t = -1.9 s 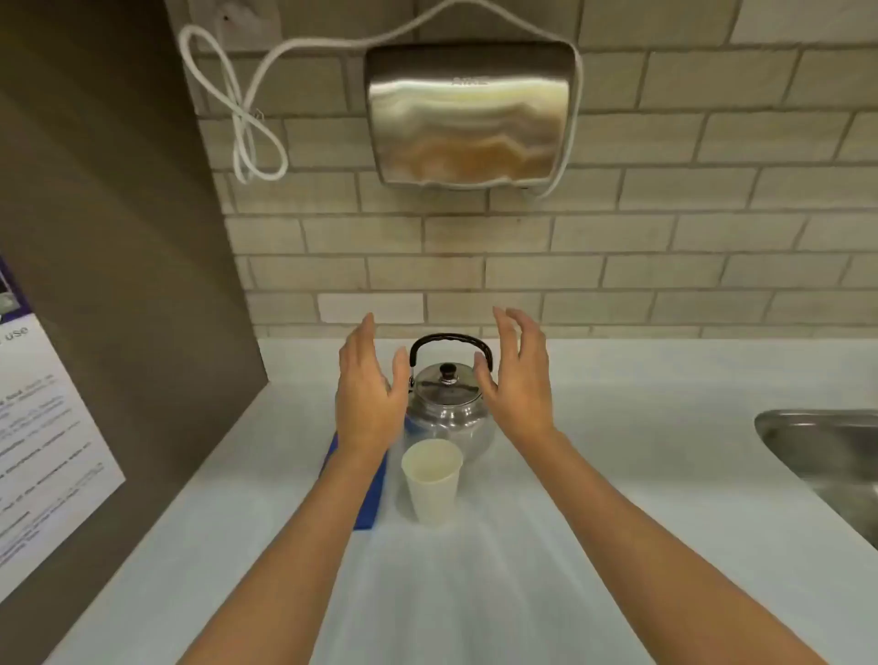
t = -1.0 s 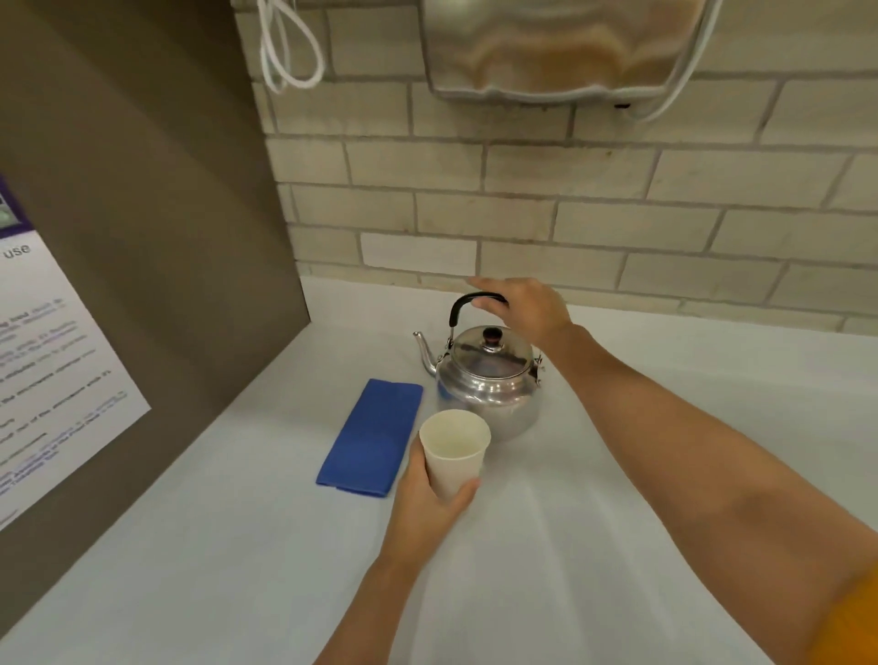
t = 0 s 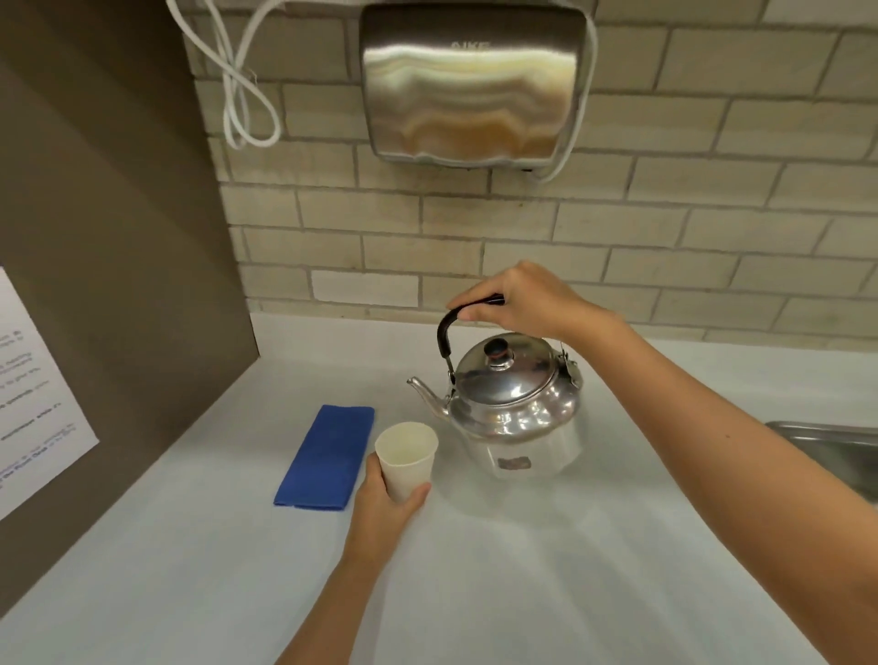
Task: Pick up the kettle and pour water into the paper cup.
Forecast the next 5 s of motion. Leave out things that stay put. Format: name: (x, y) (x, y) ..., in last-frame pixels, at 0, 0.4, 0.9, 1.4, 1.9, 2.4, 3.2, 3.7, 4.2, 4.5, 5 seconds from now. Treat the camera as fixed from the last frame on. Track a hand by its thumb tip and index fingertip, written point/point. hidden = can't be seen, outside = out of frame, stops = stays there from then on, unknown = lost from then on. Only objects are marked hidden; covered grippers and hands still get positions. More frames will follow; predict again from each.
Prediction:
silver kettle with black handle: (514, 407) (540, 428) (539, 413) (544, 408) (541, 411) (538, 411) (542, 405) (541, 405) (541, 406) (535, 406) (532, 408)
right hand: (458, 314)/(447, 303) (448, 351)/(435, 345) (427, 352)/(418, 347) (427, 353)/(420, 348) (424, 356)/(417, 351) (419, 355)/(413, 350) (421, 351)/(414, 346) (419, 351)/(413, 347) (420, 352)/(412, 346) (415, 354)/(408, 348) (412, 356)/(404, 351)

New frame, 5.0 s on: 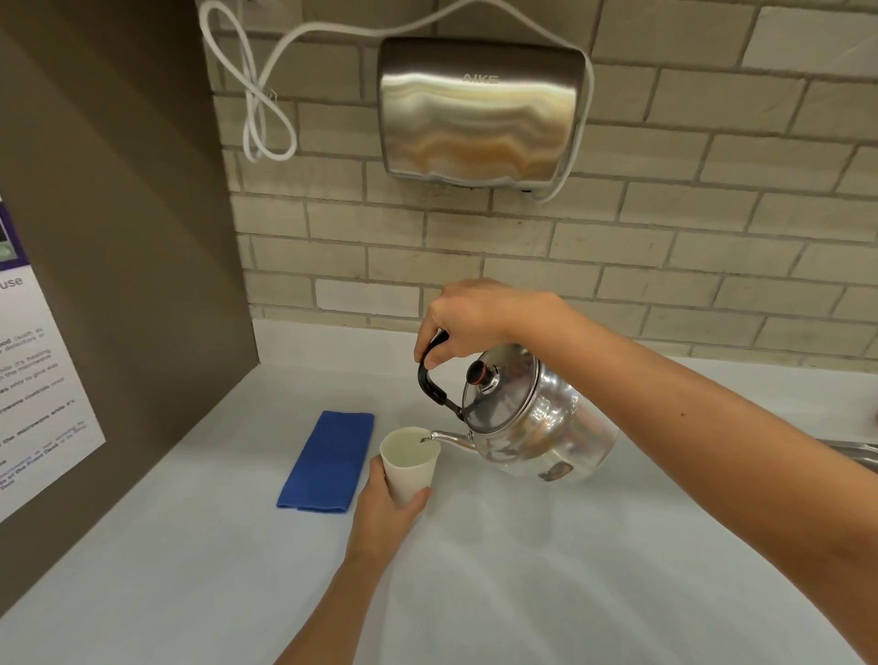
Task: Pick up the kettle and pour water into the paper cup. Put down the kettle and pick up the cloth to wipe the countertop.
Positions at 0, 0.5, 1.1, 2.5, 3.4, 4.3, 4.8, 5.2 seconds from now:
silver kettle with black handle: (532, 413) (532, 413) (447, 396) (437, 405) stops
folded blue cloth: (328, 461) (328, 461) (328, 461) (334, 460) (384, 626) (520, 577) (539, 543) (538, 489)
left hand: (432, 488)/(395, 449) (433, 489)/(398, 450) (434, 491)/(399, 452) (349, 431)/(347, 409) (399, 595)/(374, 545) (541, 549)/(498, 511) (561, 522)/(542, 483) (559, 474)/(542, 445)
right hand: (422, 361)/(413, 356) (458, 344)/(445, 339) (429, 329)/(423, 322) (489, 502)/(490, 471) (501, 511)/(499, 475) (575, 492)/(570, 464) (594, 496)/(591, 474) (594, 483)/(588, 468)

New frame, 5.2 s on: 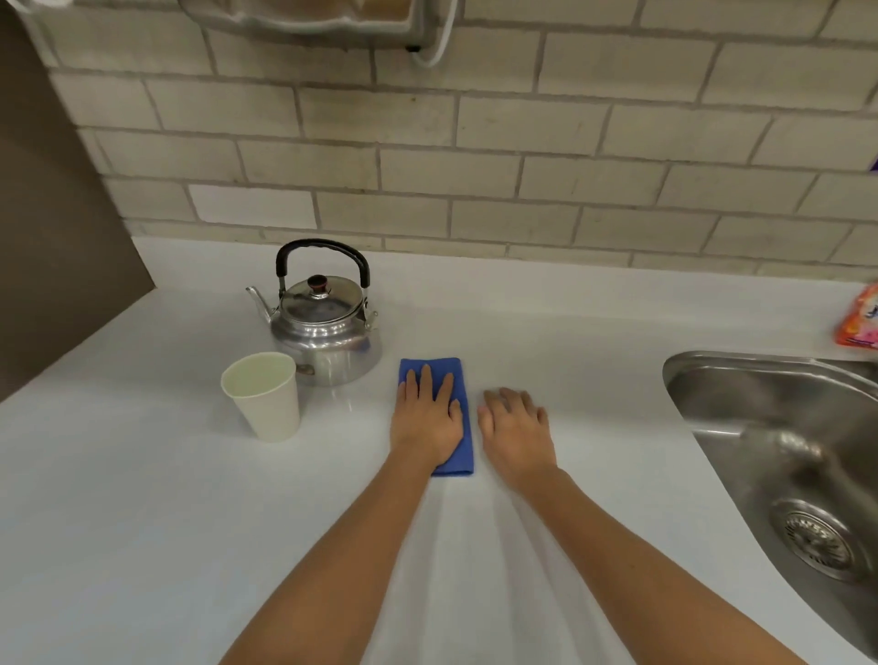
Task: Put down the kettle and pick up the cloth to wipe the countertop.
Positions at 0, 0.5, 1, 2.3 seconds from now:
folded blue cloth: (435, 414) (411, 462) (93, 500) (190, 407)
left hand: (453, 398)/(443, 368) (425, 437)/(410, 402) (111, 470)/(84, 443) (213, 389)/(219, 357)
right hand: (486, 407)/(489, 392) (436, 410)/(438, 387) (363, 432)/(369, 412) (371, 375)/(385, 359)

